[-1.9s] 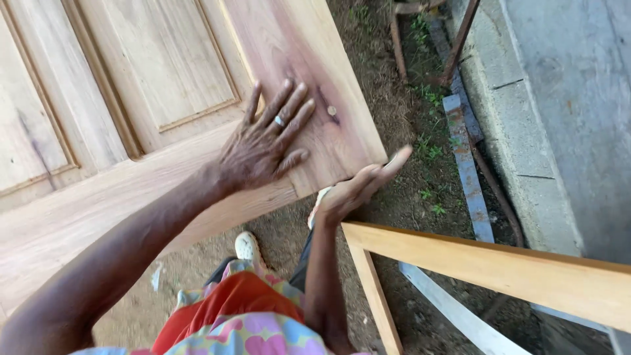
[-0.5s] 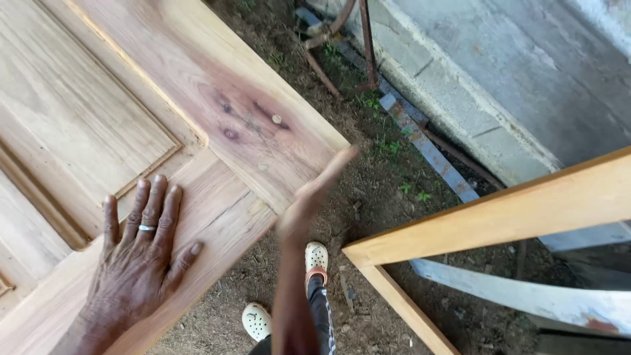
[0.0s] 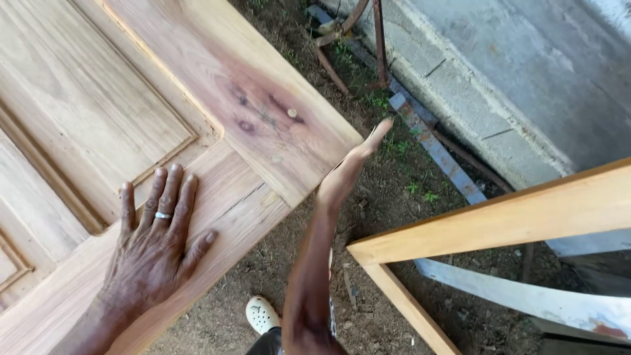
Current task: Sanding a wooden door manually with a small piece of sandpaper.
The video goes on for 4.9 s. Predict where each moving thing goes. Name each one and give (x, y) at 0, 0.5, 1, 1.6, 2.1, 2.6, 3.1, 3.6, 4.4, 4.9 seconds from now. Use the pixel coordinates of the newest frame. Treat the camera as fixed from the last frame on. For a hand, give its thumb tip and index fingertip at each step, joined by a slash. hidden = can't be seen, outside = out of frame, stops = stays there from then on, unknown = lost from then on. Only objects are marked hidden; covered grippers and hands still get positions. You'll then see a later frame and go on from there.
small dark piece of sandpaper: (367, 141) (371, 132) (353, 152) hidden hidden (374, 128) (359, 141) hidden hidden hidden
left hand: (212, 235)/(187, 178) (211, 230)/(187, 174) (210, 230)/(185, 175) (211, 235)/(186, 178) (213, 235)/(188, 178) (215, 239)/(191, 182) (213, 236)/(189, 180) (214, 234)/(187, 177) (202, 244)/(179, 191) outside
right hand: (345, 172)/(379, 144) (354, 154)/(386, 128) (349, 150)/(377, 127) (307, 174)/(319, 133) (343, 150)/(367, 120) (376, 141)/(394, 119) (377, 146)/(379, 121) (364, 149)/(373, 132) (310, 154)/(315, 111) (261, 195)/(266, 137)

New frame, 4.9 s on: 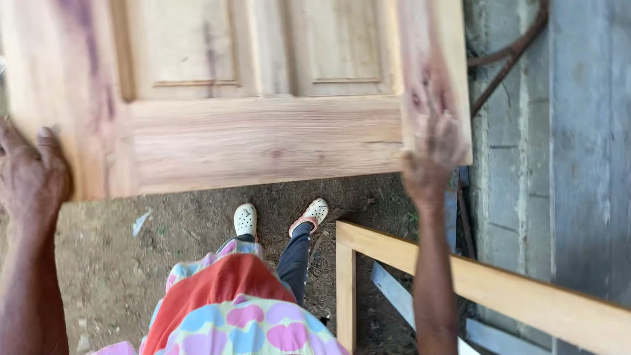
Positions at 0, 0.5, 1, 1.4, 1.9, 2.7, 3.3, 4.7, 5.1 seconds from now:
left hand: (57, 131)/outside outside/(17, 150) (7, 201)/(6, 184) (235, 347)/outside (242, 312)/(237, 318) (246, 303)/(237, 308) (242, 296)/(234, 303) (139, 250)/(151, 240) (18, 207)/(33, 181)
right hand: (395, 151)/(423, 118) (260, 199)/(264, 133) (234, 213)/(210, 164) (311, 207)/(271, 167) (182, 222)/(142, 172) (306, 220)/(263, 184) (184, 231)/(148, 180) (235, 214)/(209, 167) (147, 222)/(114, 170)

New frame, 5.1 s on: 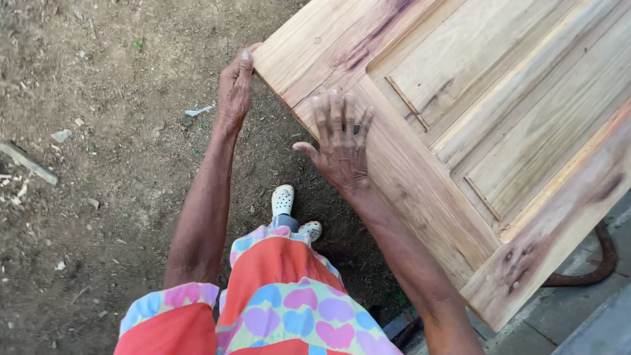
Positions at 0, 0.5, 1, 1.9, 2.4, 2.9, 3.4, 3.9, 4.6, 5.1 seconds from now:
left hand: (244, 56)/(258, 47) (241, 56)/(252, 52) (247, 53)/(258, 50) (240, 54)/(250, 55) (235, 290)/(225, 291) (230, 267)/(228, 275) (238, 250)/(237, 255) (266, 198)/(268, 201) (254, 48)/(247, 29) (257, 44)/(247, 27)
right hand: (295, 148)/(320, 101) (311, 171)/(332, 125) (347, 220)/(368, 170) (269, 119)/(302, 72) (424, 280)/(449, 235) (341, 203)/(363, 152) (277, 142)/(297, 85) (374, 208)/(381, 163) (380, 184)/(398, 136) (318, 108)/(335, 55)

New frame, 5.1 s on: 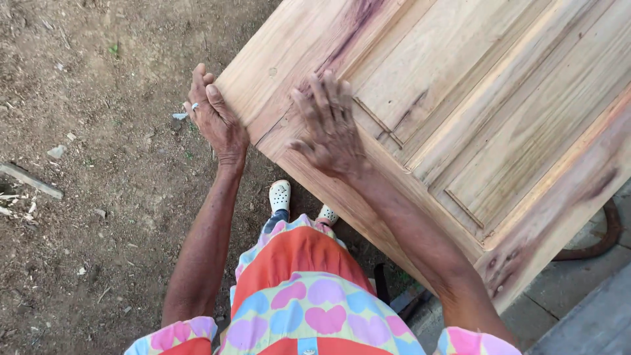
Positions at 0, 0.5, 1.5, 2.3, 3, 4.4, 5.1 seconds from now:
small dark piece of sandpaper: hidden (313, 113) hidden (304, 155) (400, 217) (420, 191) (372, 170)
left hand: (210, 86)/(199, 62) (164, 155)/(156, 145) (224, 256)/(223, 256) (245, 250)/(237, 249) (247, 264)/(248, 266) (260, 256)/(260, 257) (258, 258)/(258, 259)
right hand: (283, 144)/(295, 87) (298, 133)/(330, 78) (365, 290)/(380, 227) (287, 213)/(290, 149) (374, 272)/(384, 207) (391, 245)/(408, 182) (343, 214)/(360, 151)

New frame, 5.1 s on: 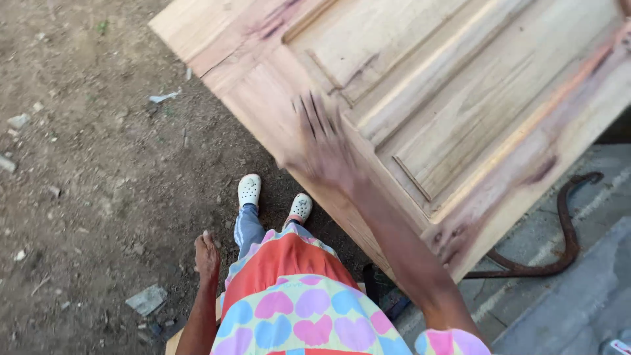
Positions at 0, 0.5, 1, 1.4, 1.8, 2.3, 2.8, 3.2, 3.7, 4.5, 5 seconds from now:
small dark piece of sandpaper: (315, 118) (384, 194) (316, 99) (315, 101) (315, 103) (315, 106) (313, 108) (311, 109) (309, 111) (403, 223) (315, 133)
left hand: (205, 229)/(206, 235) (216, 214)/(216, 219) (203, 227)/(203, 232) (207, 224)/(208, 228) (212, 217)/(211, 221) (191, 177)/(189, 175) (206, 232)/(207, 240) (197, 231)/(196, 233) (203, 215)/(203, 216) (213, 209)/(210, 210) (200, 210)/(198, 211)
right hand: (283, 161)/(306, 99) (343, 241)/(372, 180) (277, 160)/(298, 83) (273, 148)/(294, 87) (332, 237)/(374, 183) (273, 164)/(300, 87) (288, 183)/(319, 125) (317, 240)/(362, 181) (268, 174)/(296, 97) (345, 241)/(393, 203) (266, 188)/(307, 119)

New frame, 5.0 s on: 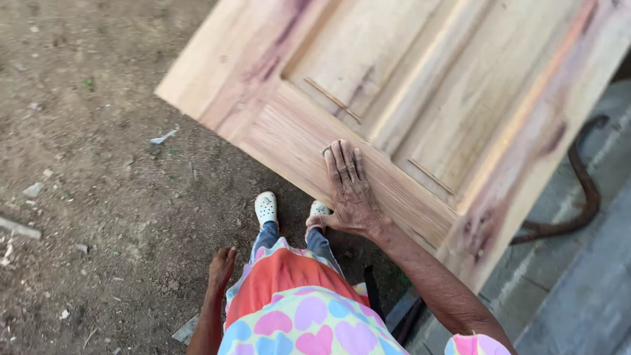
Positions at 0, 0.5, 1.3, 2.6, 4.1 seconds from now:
small dark piece of sandpaper: (340, 163) (284, 96) (357, 164) hidden hidden
left hand: (234, 245)/(232, 246) (227, 245)/(225, 248) (221, 229)/(219, 229) (282, 134)/(264, 92) (217, 230)/(211, 236)
right hand: (306, 224)/(330, 151) (248, 157)/(267, 81) (310, 197)/(352, 142) (356, 124)/(403, 95) (338, 177)/(390, 143)

